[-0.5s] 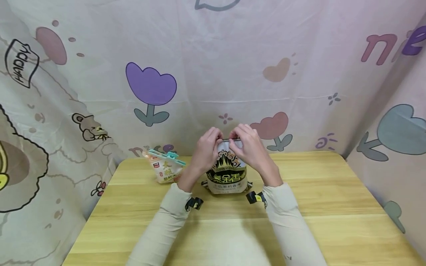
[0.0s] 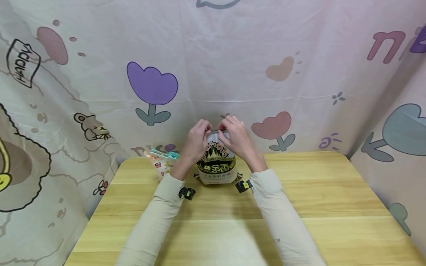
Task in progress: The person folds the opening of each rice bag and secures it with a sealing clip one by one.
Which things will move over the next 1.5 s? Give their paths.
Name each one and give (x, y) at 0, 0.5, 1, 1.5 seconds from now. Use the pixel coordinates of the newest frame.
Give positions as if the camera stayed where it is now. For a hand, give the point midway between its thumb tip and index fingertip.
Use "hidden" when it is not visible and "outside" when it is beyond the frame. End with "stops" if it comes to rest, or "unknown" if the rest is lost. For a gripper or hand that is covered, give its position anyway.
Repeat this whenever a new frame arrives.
left hand: (207, 130) (202, 130) (203, 134) (202, 137)

